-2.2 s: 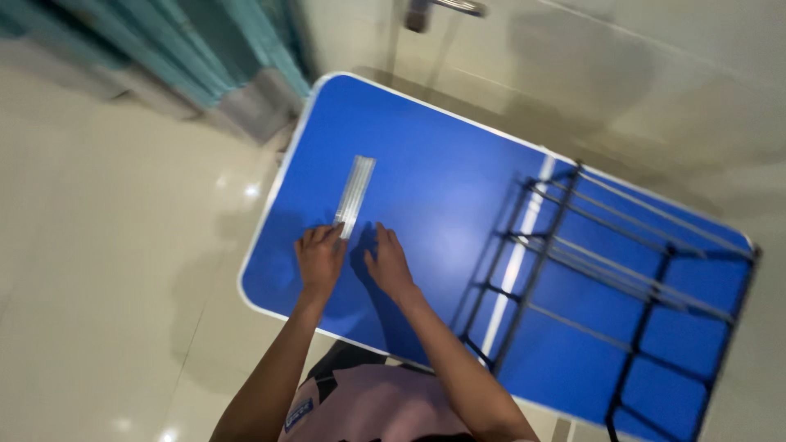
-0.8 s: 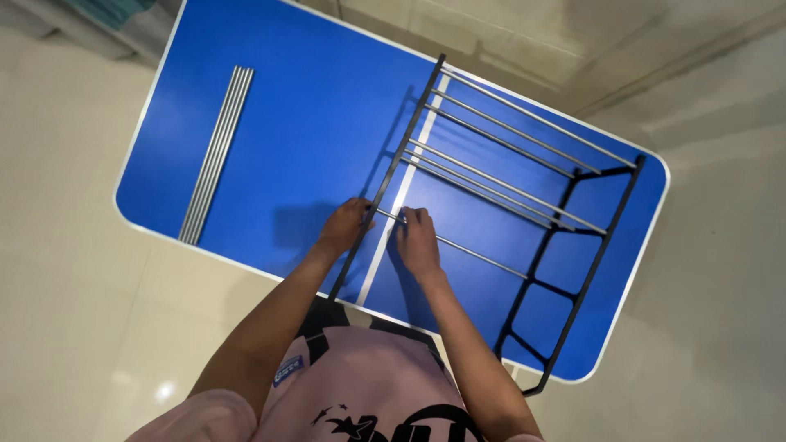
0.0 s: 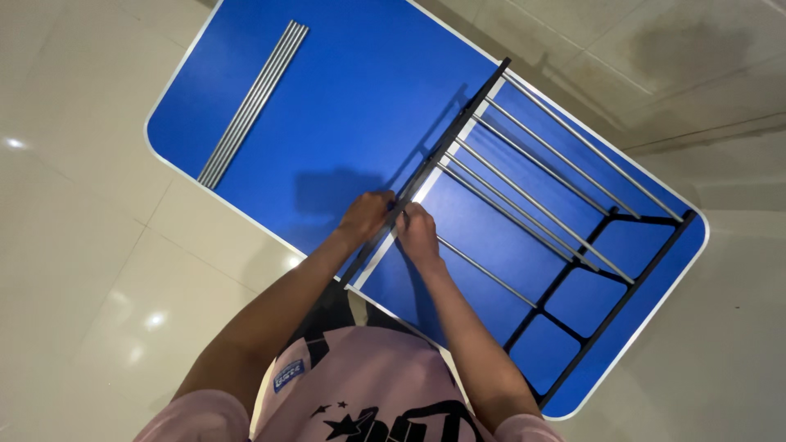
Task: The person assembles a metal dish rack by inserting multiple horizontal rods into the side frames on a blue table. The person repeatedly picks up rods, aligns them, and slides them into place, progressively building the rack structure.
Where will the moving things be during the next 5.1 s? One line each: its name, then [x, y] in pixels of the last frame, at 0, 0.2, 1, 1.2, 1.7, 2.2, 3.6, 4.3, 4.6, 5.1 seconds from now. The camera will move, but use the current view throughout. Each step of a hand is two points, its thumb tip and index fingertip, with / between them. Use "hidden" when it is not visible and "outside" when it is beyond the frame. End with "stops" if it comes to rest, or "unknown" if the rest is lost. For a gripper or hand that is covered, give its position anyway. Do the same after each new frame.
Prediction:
silver metal rod: [470, 260] [471, 260] [470, 260] [471, 262] [465, 259] [467, 257] [488, 247] [488, 247] [488, 258] [466, 260]
left hand: [388, 209]/[391, 200] [392, 211]/[391, 205] [390, 206]/[389, 204] [387, 208]/[389, 203] [389, 208]/[385, 206] [375, 199]/[376, 187] [463, 278]/[479, 265] [574, 339]/[594, 327] [571, 326]/[582, 322] [547, 315]/[554, 315]
right hand: [400, 213]/[402, 211] [400, 214]/[403, 212] [398, 214]/[399, 208] [399, 214]/[400, 207] [399, 213]/[400, 208] [401, 216]/[405, 198] [480, 284]/[512, 273] [608, 360]/[645, 352] [646, 371]/[665, 361] [560, 337]/[574, 325]

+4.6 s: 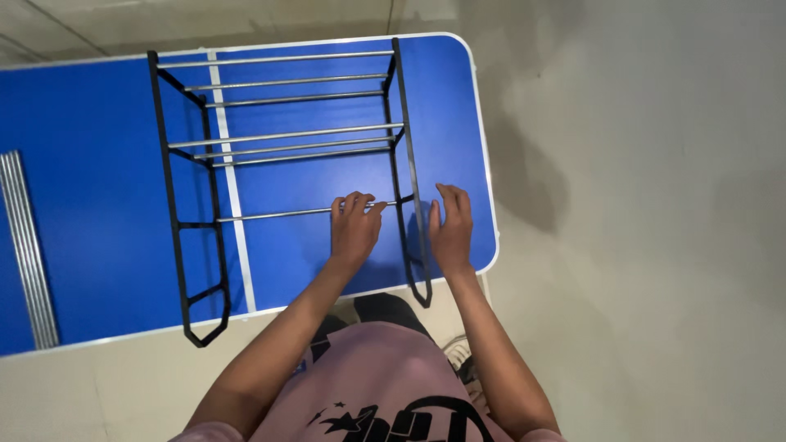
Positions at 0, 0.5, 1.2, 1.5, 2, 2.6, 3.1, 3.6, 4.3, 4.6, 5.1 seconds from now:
silver metal rod: [308, 211] [312, 225] [312, 228] [307, 225] [303, 222] [298, 220] [301, 220] [300, 205] [327, 193] [326, 185] [302, 195]
left hand: [378, 214]/[383, 204] [382, 218]/[387, 215] [383, 222]/[392, 216] [393, 223]/[396, 216] [397, 222]/[397, 216] [393, 222]/[389, 217] [388, 215]/[383, 215] [390, 197]/[393, 191] [396, 194]/[405, 178] [354, 191]/[357, 176] [317, 201]/[315, 187]
right hand: [435, 203]/[438, 186] [402, 227]/[405, 210] [406, 225]/[406, 216] [405, 224]/[403, 214] [402, 222]/[401, 216] [404, 223]/[403, 212] [426, 208]/[423, 197] [404, 204]/[402, 187] [420, 191]/[416, 178] [427, 184]/[424, 172] [358, 193]/[346, 180]

